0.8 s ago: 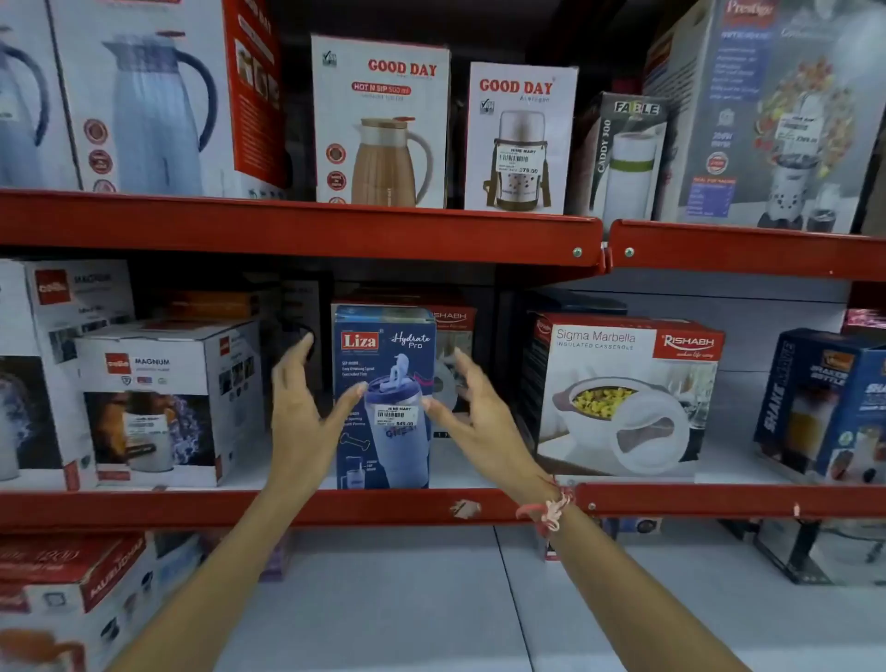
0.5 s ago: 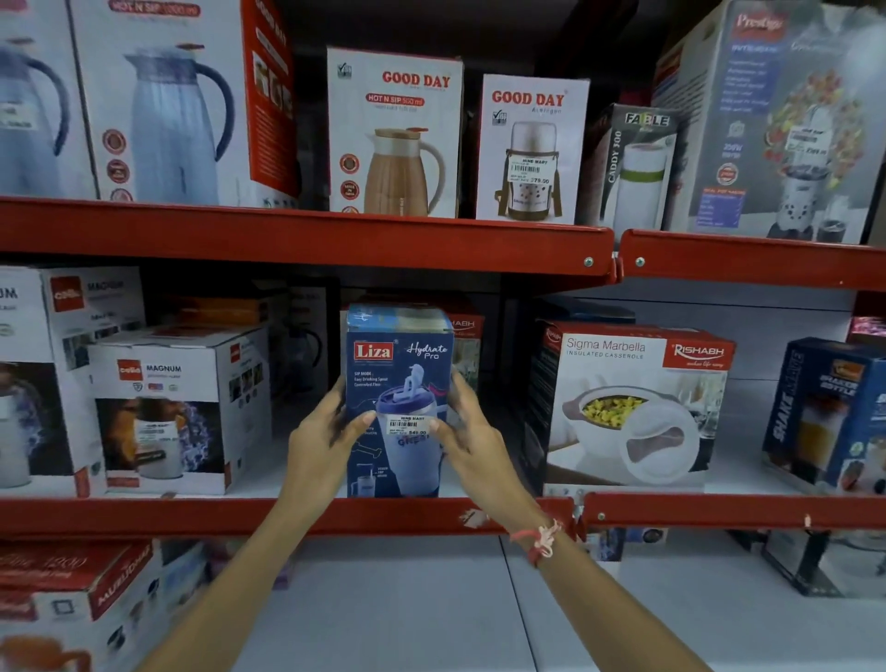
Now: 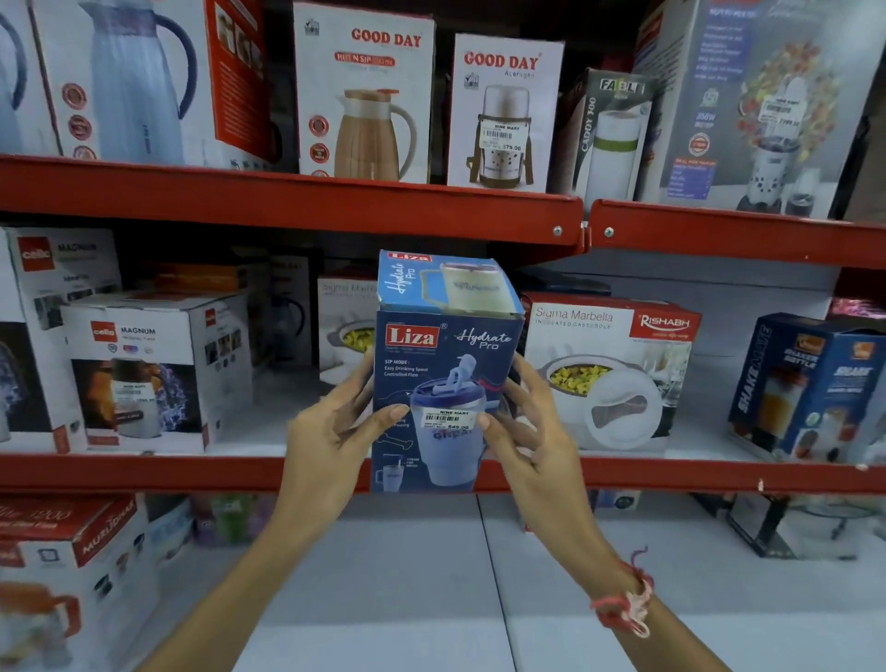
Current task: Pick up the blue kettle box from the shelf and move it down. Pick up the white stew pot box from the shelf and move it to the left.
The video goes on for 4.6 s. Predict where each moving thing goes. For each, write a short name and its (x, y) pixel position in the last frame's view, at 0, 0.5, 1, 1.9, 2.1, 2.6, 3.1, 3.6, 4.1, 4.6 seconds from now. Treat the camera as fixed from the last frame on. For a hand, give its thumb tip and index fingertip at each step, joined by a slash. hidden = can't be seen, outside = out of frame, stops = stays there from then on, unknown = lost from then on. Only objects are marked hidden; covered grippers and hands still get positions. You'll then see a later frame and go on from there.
blue Liza Hydrate Pro box: (439, 381) (521, 543) (503, 613) (481, 601) stops
white and red Sigma Marbella casserole box: (605, 374) (605, 374) (605, 374) (605, 374) (605, 374) (603, 371) (633, 370) (604, 418) (534, 413) (404, 365)
left hand: (397, 413)/(379, 351) (482, 602)/(450, 523) (472, 652)/(449, 598) (492, 512)/(473, 498) (515, 398)/(486, 379) (541, 370)/(517, 354) (548, 359)/(536, 336) (473, 385)/(485, 371) (412, 392)/(436, 381) (341, 384)/(333, 340)
right hand: (482, 414)/(510, 348) (570, 571)/(590, 502) (524, 660)/(544, 606) (619, 490)/(611, 486) (683, 381)/(694, 373) (662, 367)/(651, 354) (719, 357)/(705, 327) (743, 410)/(727, 348) (630, 419)/(646, 345) (466, 381)/(496, 329)

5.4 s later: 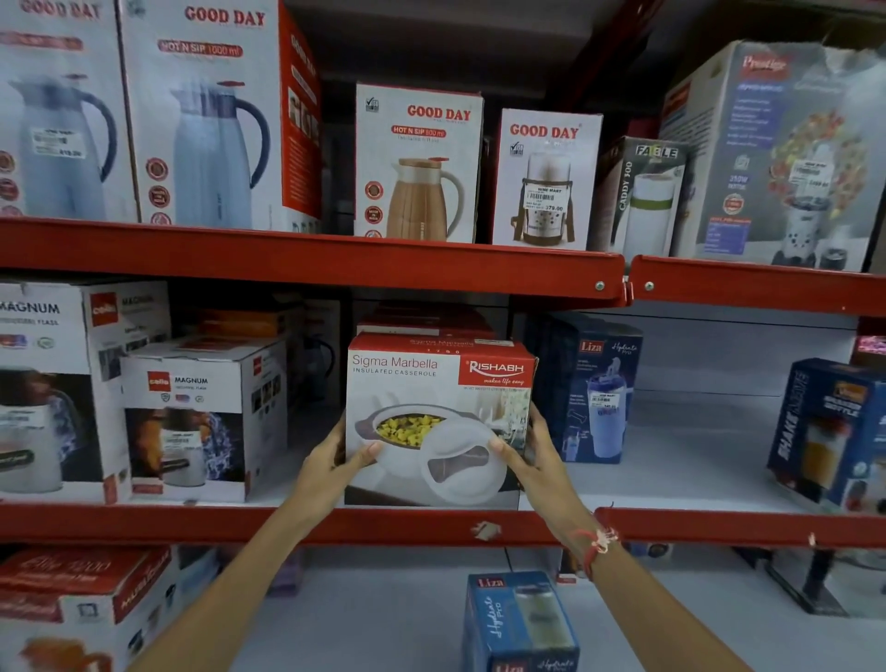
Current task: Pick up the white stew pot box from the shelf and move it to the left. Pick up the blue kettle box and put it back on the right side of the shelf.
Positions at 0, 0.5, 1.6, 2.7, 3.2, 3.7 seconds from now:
blue Liza Hydrate Pro box: (521, 636) (521, 636) outside (674, 545) (676, 423) (645, 418)
left hand: (379, 446)/(368, 411) (370, 446)/(358, 413) outside/(475, 651) (615, 506)/(622, 483) (655, 429)/(616, 381) (632, 413)/(608, 380)
right hand: (488, 442)/(516, 397) (480, 442)/(510, 396) outside/(562, 642) (759, 525)/(719, 463) (735, 417)/(714, 379) (690, 405)/(676, 380)

